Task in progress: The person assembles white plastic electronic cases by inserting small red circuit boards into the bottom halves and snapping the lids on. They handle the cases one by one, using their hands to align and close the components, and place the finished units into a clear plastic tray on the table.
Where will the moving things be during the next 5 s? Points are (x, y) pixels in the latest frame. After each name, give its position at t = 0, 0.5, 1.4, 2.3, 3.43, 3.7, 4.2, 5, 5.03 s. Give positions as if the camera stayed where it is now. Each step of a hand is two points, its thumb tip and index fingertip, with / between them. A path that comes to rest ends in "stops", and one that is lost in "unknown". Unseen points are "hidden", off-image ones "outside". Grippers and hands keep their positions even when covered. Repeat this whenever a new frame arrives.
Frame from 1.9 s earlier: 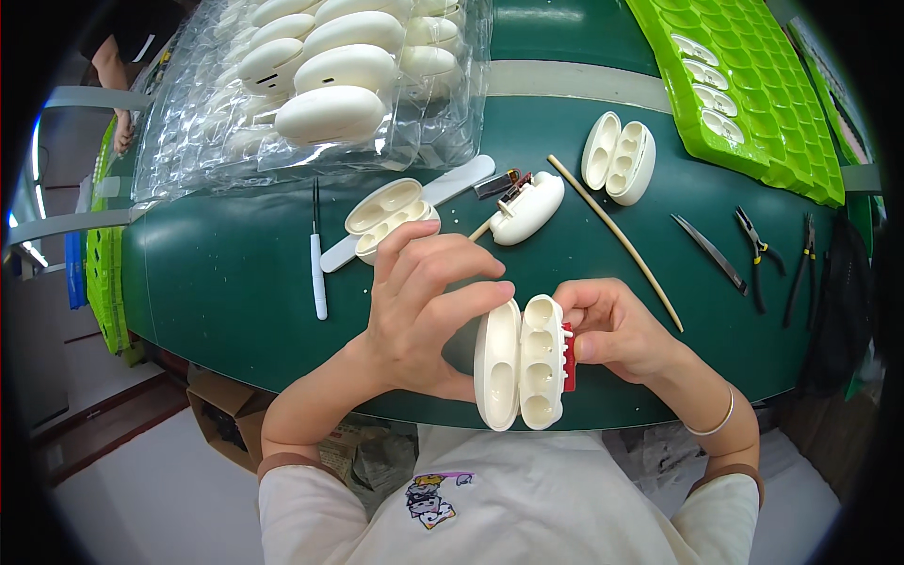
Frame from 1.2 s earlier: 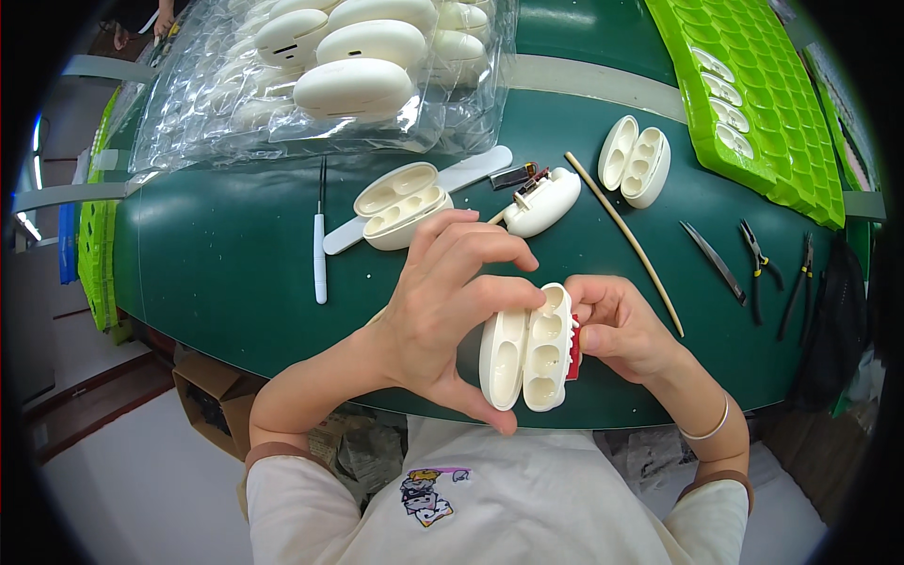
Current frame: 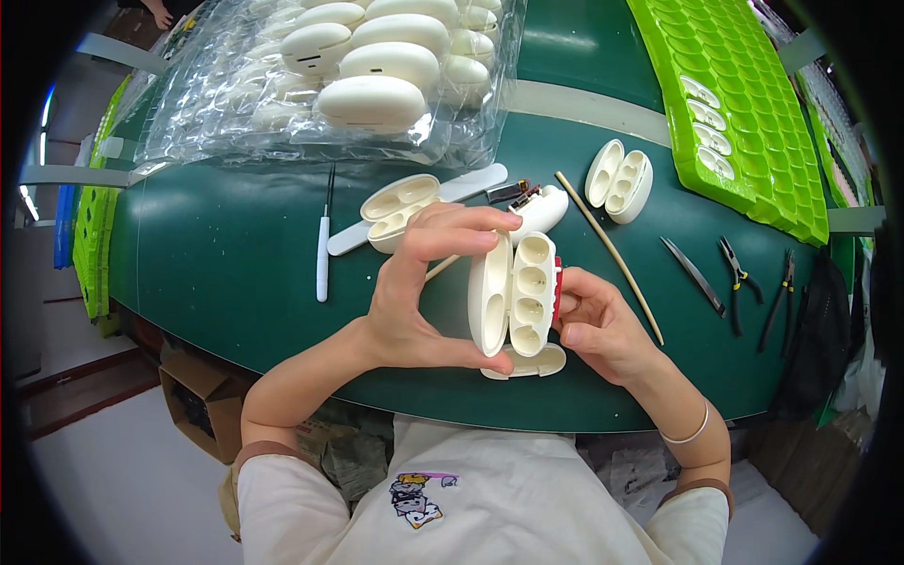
white lidded case insert with red circuit board: (514, 294) (528, 273) (576, 329) (512, 378) (430, 389) (433, 395) hidden outside outside
left hand: (509, 368)/(493, 240) (516, 375)/(502, 249) (507, 367)/(508, 239) (508, 342)/(503, 220) (515, 339)/(509, 221) (517, 337)/(512, 220) (497, 315)/(494, 146) outside outside
right hand: (560, 335)/(528, 283) (557, 334)/(537, 294) (550, 324)/(540, 299) (556, 310)/(533, 290) (560, 293)/(539, 289) (562, 293)/(541, 289) (580, 296)/(546, 250) outside outside

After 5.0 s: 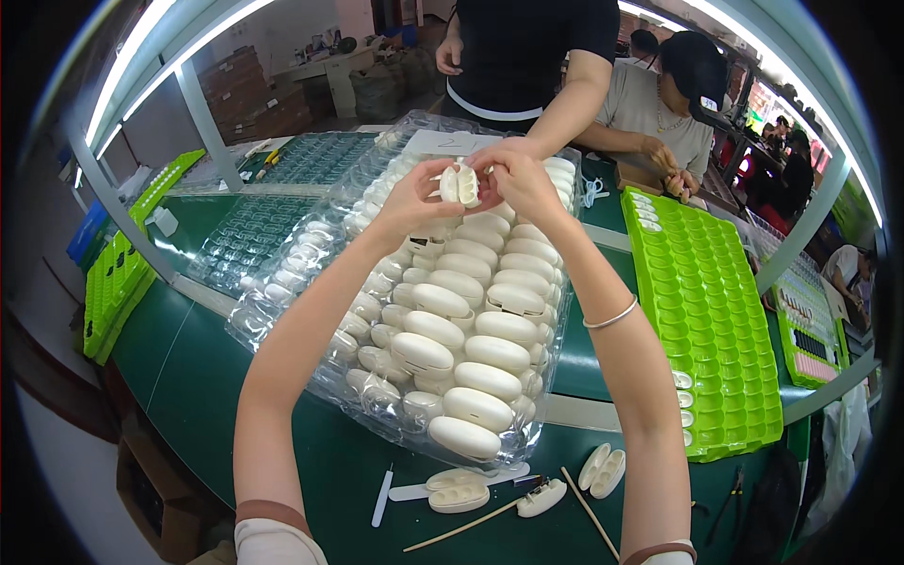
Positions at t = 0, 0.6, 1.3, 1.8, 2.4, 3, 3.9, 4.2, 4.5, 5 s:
white lidded case insert with red circuit board: (459, 185) (461, 200) (453, 190) (459, 185) (443, 17) stops
left hand: (462, 210)/(456, 165) (466, 221)/(453, 177) (466, 214)/(449, 172) (473, 207)/(450, 162) outside outside stops
right hand: (497, 166)/(482, 164) (478, 180)/(472, 186) (490, 191)/(481, 194) (556, 176)/(540, 173) outside outside outside stops

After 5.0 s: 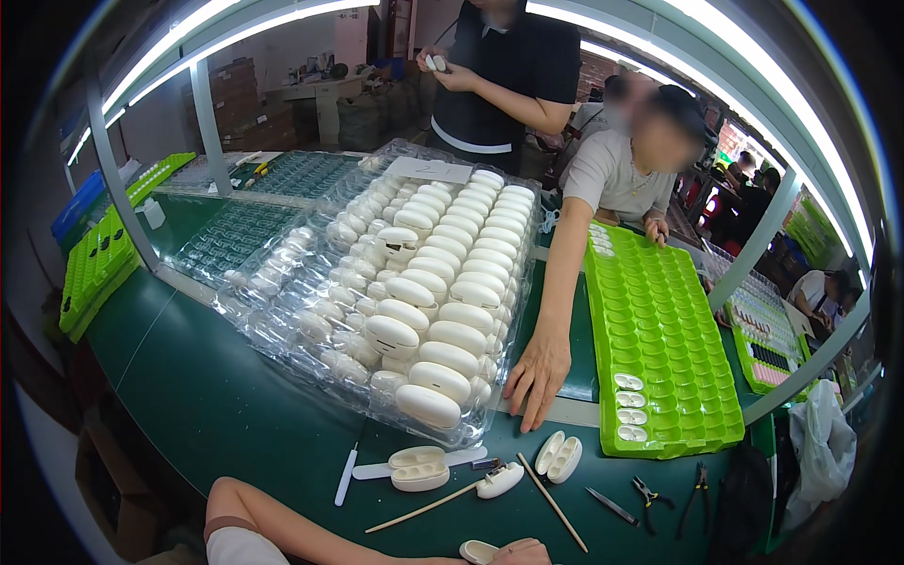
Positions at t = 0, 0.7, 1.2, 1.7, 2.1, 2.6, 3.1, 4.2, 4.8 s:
white hollow case bottom shell: (480, 551) (480, 551) (481, 551) (482, 552) (482, 552) (498, 540) (497, 544) (488, 520) (490, 510)
left hand: outside outside outside outside outside outside outside/(497, 552) (414, 436)/(415, 416) (400, 297)/(408, 275)
right hand: outside outside outside outside outside outside/(474, 555) (522, 525)/(540, 495) (497, 535)/(505, 517) (523, 514)/(526, 496)

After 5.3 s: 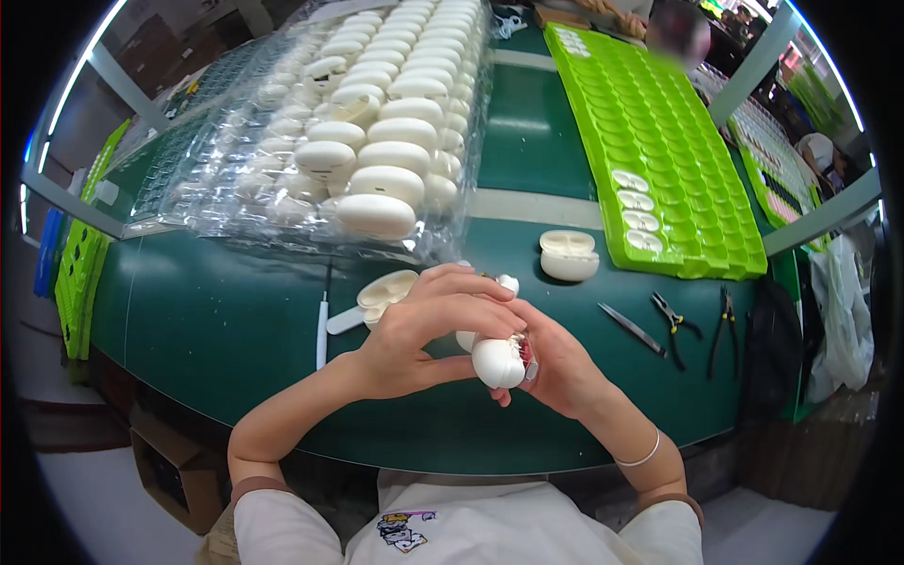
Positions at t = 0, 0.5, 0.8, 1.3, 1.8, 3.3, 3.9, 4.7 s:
white hollow case bottom shell: (466, 340) (466, 340) (466, 340) (466, 340) (466, 340) (466, 340) (466, 340) (492, 358)
white lidded case insert with red circuit board: (501, 357) (493, 351) (490, 353) (490, 353) (495, 354) (546, 82) (537, 102) (537, 102)
left hand: (483, 358)/(501, 320) (474, 370)/(481, 321) (481, 401)/(475, 318) (484, 405)/(472, 318) (481, 404)/(477, 318) (494, 379)/(505, 334) (458, 316)/(453, 305) (493, 399)/(470, 356)
right hand: (532, 329)/(488, 299) (508, 376)/(518, 294) (507, 386)/(513, 296) (507, 387)/(511, 297) (508, 400)/(520, 300) (553, 86)/(558, 80) (536, 310)/(533, 281) (499, 398)/(511, 374)

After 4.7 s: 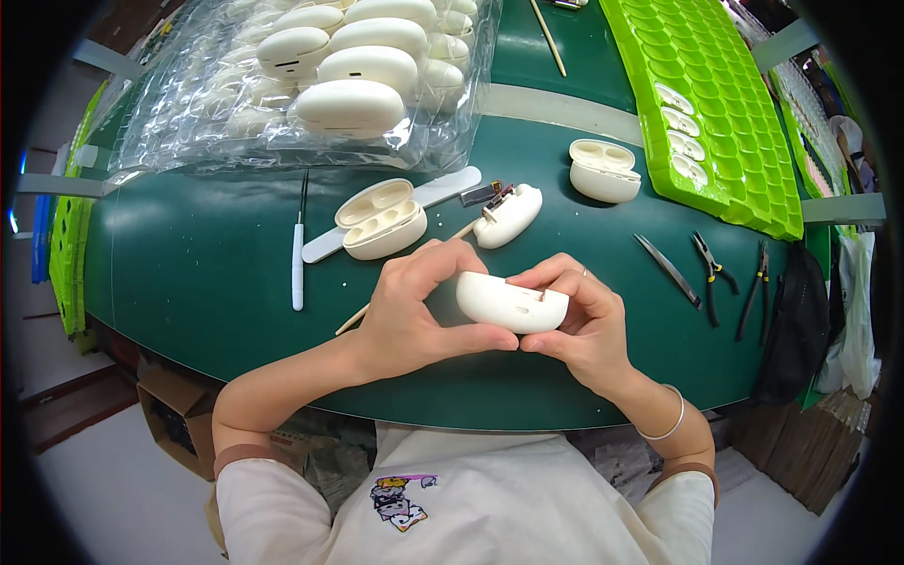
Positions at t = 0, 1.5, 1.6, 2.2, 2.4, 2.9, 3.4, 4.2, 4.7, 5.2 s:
white hollow case bottom shell: (511, 304) (513, 309) (511, 308) (493, 294) (488, 297) (518, 288) (550, 306) (527, 285) (519, 299) (513, 309)
left hand: (507, 349)/(479, 290) (511, 358)/(531, 283) (507, 359)/(521, 283) (530, 336)/(489, 258) (497, 274)/(478, 264) (502, 318)/(499, 243) (517, 352)/(533, 293) (493, 312)/(519, 260) (505, 357)/(487, 288) (513, 361)/(477, 300)
right hand: (514, 347)/(530, 317) (503, 352)/(544, 288) (503, 352)/(543, 288) (500, 335)/(522, 299) (497, 341)/(516, 303) (514, 334)/(534, 273) (538, 355)/(579, 263) (508, 364)/(529, 293) (514, 351)/(550, 313) (514, 345)/(548, 314)

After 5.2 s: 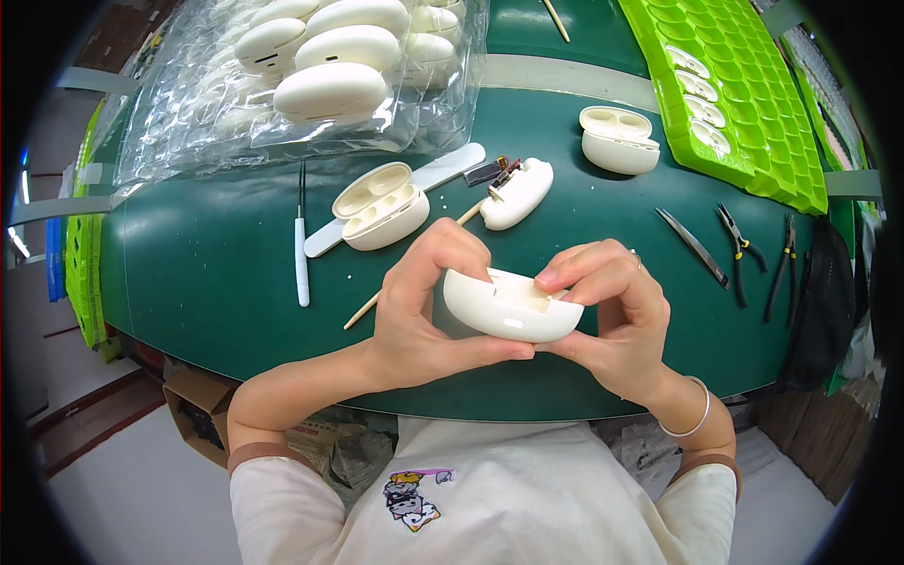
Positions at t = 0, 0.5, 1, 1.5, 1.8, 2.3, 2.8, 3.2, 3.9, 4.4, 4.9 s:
white hollow case bottom shell: (513, 307) (516, 296) (541, 296) (532, 300) (528, 307) (523, 309) (521, 303) (532, 315) (533, 310) (536, 336) (529, 314)
left hand: (526, 354)/(482, 290) (476, 274)/(480, 246) (519, 315)/(529, 250) (514, 339)/(483, 282) (514, 344)/(478, 299) (512, 357)/(486, 305) (513, 348)/(476, 308) (502, 343)/(505, 332) (507, 347)/(492, 306) (516, 331)/(520, 300) (514, 361)/(515, 306)
right hand: (526, 336)/(562, 302) (527, 336)/(565, 291) (535, 336)/(564, 302) (545, 329)/(586, 301) (547, 338)/(598, 298) (538, 318)/(561, 296) (550, 302)/(575, 244) (552, 303)/(566, 274) (606, 247)/(610, 203) (538, 349)/(562, 330) (525, 343)/(542, 284)

